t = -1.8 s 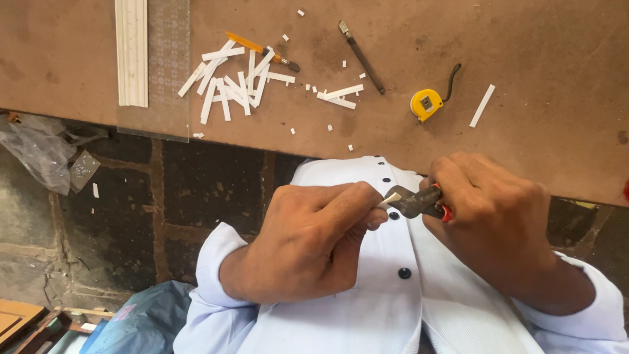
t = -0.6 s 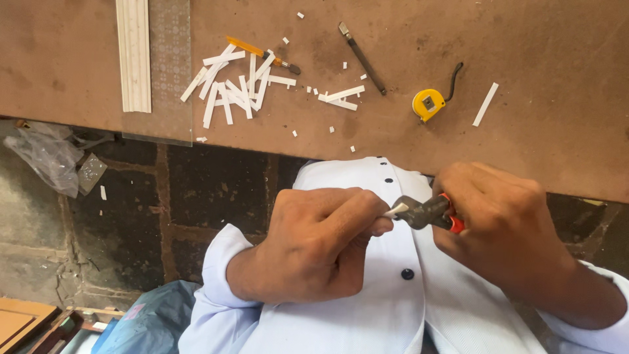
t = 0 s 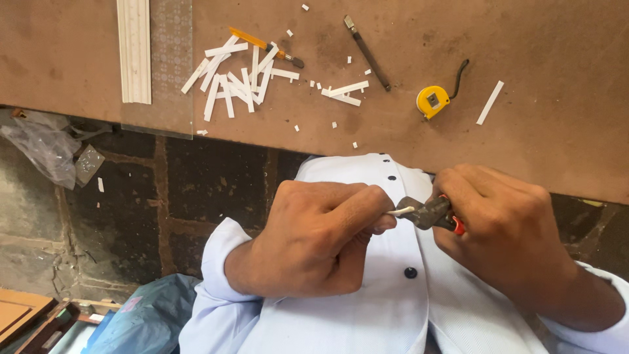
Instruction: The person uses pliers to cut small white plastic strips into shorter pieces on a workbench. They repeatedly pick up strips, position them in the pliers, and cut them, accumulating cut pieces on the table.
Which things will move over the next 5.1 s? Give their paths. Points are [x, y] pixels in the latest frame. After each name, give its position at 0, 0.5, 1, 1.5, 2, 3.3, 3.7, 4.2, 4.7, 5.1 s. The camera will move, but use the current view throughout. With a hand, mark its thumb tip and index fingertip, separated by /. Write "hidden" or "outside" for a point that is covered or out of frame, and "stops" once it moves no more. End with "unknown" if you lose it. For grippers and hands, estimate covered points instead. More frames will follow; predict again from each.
red-handled cutting pliers: [439, 213] [440, 213] [439, 209] [507, 172] [477, 163] [416, 143] [448, 142] [456, 171] [427, 196] [426, 197]
small white plastic strip: [399, 211] [397, 214] [397, 209] [362, 166] [358, 108] [367, 107] [375, 119] [371, 154] [380, 167] [380, 172]
left hand: [362, 222]/[378, 222] [363, 225]/[373, 227] [357, 220]/[375, 220] [343, 174]/[348, 174] [381, 113]/[390, 110] [405, 111]/[402, 117] [365, 129]/[366, 138] [360, 168]/[353, 181] [364, 181]/[341, 197] [366, 184]/[338, 202]
right hand: [442, 216]/[447, 198] [438, 215]/[457, 202] [436, 212]/[449, 198] [437, 202]/[452, 192] [426, 199]/[424, 202] [396, 171]/[385, 160] [422, 182]/[399, 154] [433, 188]/[428, 193] [405, 201]/[415, 198] [403, 200]/[415, 197]

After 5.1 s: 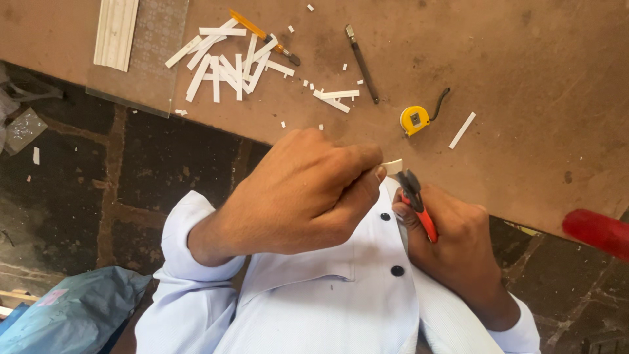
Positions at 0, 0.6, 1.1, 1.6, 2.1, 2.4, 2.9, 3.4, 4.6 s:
red-handled cutting pliers: [416, 202] [411, 206] [411, 209] [416, 218] [426, 228] [446, 208] [472, 189] [449, 186] [415, 188]
small white plastic strip: [391, 167] [390, 175] [389, 180] [396, 192] [399, 208] [400, 195] [397, 165] [399, 161] [409, 165]
left hand: [376, 177]/[345, 192] [379, 185]/[349, 198] [380, 193]/[351, 202] [384, 216]/[364, 216] [382, 215]/[362, 214] [383, 210]/[365, 207] [383, 175]/[386, 167] [380, 177]/[385, 171] [390, 182]/[380, 178]
right hand: [394, 202]/[404, 201] [394, 207]/[404, 203] [387, 213]/[414, 216] [393, 218]/[414, 216] [415, 217]/[423, 212] [419, 196]/[441, 208] [438, 191]/[420, 177] [427, 180]/[429, 177] [400, 186]/[414, 158]

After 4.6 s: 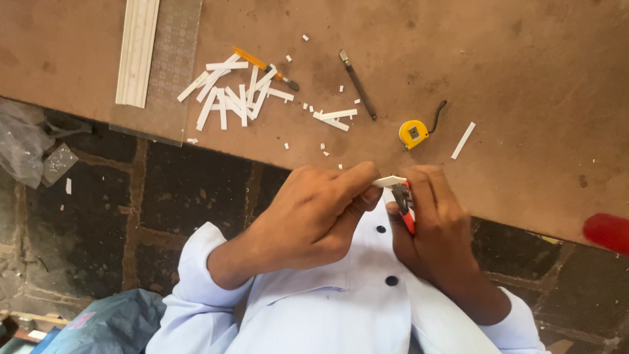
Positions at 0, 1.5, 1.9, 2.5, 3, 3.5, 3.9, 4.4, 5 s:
red-handled cutting pliers: [404, 202] [402, 206] [402, 207] [397, 212] [394, 219] [390, 211] [387, 210] [387, 225] [384, 212]
small white plastic strip: [388, 182] [395, 196] [394, 195] [380, 200] [386, 209] [383, 194] [369, 193] [371, 207] [374, 189]
left hand: [372, 198]/[362, 195] [380, 207]/[377, 207] [377, 208]/[377, 209] [369, 210]/[362, 214] [366, 218]/[375, 210] [356, 212]/[374, 204] [358, 207]/[343, 215] [357, 216]/[358, 218] [361, 201]/[340, 210]
right hand: [390, 200]/[401, 173] [392, 199]/[401, 173] [390, 201]/[401, 180] [397, 210]/[407, 207] [381, 210]/[383, 195] [367, 207]/[378, 191] [377, 210]/[385, 201] [370, 223]/[364, 207] [377, 223]/[369, 187]

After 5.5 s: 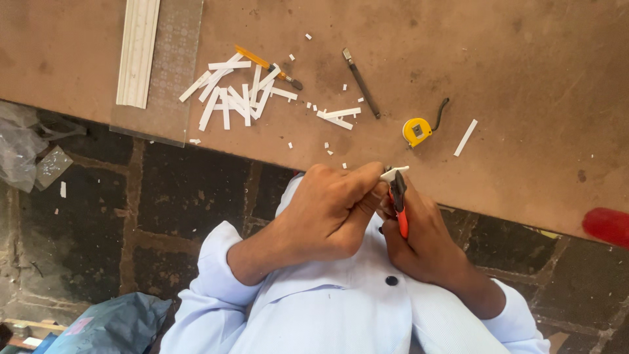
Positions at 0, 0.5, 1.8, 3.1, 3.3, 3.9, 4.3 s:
left hand: [382, 192]/[370, 200] [382, 185]/[374, 198] [388, 191]/[380, 201] [390, 190]/[383, 201] [389, 194]/[378, 198] [392, 198]/[376, 206] [393, 204]/[384, 209]
right hand: [394, 219]/[385, 194] [394, 216]/[384, 195] [394, 215]/[382, 187] [396, 211]/[389, 201] [398, 208]/[388, 191] [402, 207]/[391, 187] [404, 210]/[393, 191]

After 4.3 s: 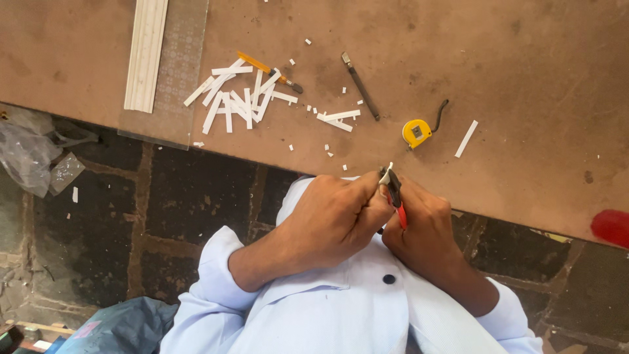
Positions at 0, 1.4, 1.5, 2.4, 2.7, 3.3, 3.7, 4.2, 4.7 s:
red-handled cutting pliers: [396, 197] [396, 197] [395, 197] [402, 197] [397, 200] [397, 203] [392, 208] [392, 214] [385, 212]
small white plastic strip: [386, 176] [381, 172] [381, 172] [378, 189] [375, 192] [373, 189] [364, 199] [365, 205] [359, 201]
left hand: [383, 198]/[376, 204] [375, 185]/[369, 195] [374, 186]/[368, 196] [368, 208]/[353, 209] [365, 209]/[348, 212] [365, 206]/[344, 215] [350, 219]/[342, 216] [338, 218]/[340, 214] [330, 216]/[336, 214]
right hand: [399, 208]/[388, 189] [403, 201]/[392, 166] [403, 198]/[393, 165] [422, 199]/[406, 165] [417, 206]/[401, 171] [410, 208]/[401, 189] [404, 211]/[395, 192] [394, 209]/[385, 186] [397, 212]/[381, 191]

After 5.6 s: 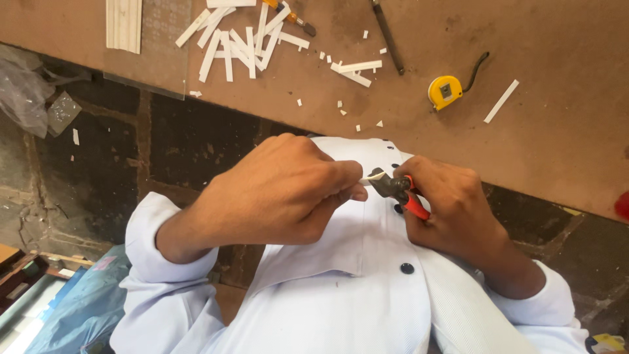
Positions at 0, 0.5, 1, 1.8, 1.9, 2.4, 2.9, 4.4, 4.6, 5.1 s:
red-handled cutting pliers: [403, 192] [404, 201] [410, 209] [401, 207] [400, 208] [399, 195] [406, 196] [393, 180] stops
small white plastic strip: [371, 178] [376, 193] [379, 203] [376, 187] [377, 189] [372, 179] [381, 184] [363, 167] [366, 171] [360, 168]
left hand: [346, 195]/[343, 199] [350, 207]/[340, 206] [343, 219]/[343, 222] [337, 195]/[348, 200] [335, 193]/[351, 201] [344, 191]/[356, 199] [367, 200]/[350, 207] [359, 176]/[334, 189] [358, 183]/[330, 193] [361, 180]/[322, 194]
right hand: [411, 195]/[402, 175] [397, 202]/[398, 182] [418, 212]/[412, 205] [373, 203]/[367, 185] [374, 205]/[368, 182] [385, 199]/[389, 186] [390, 192]/[387, 170] [393, 186]/[392, 174] [389, 189]/[394, 181] [384, 190]/[398, 182]

